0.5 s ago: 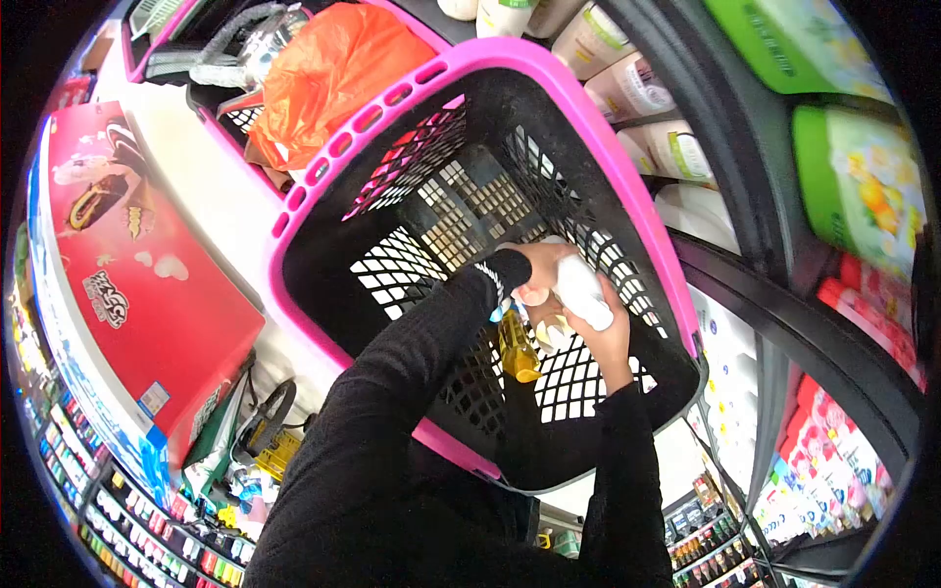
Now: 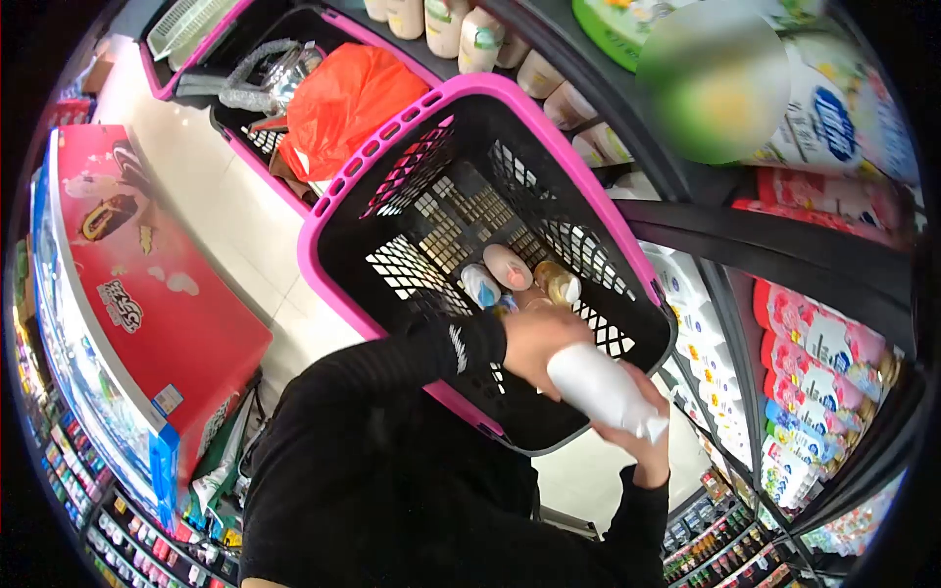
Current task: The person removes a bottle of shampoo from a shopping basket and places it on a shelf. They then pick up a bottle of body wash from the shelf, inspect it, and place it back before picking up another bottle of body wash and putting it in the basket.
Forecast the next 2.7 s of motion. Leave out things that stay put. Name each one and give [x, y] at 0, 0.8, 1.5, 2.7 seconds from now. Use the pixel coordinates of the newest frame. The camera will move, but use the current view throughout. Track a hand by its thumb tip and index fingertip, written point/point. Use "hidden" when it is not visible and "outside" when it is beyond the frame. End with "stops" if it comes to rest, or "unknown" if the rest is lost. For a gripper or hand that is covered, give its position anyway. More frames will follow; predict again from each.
white pump bottle: [603, 390] outside outside outside
left hand: [552, 392]/[590, 350] outside/[652, 583] outside outside
right hand: [596, 425]/[620, 365] outside outside outside

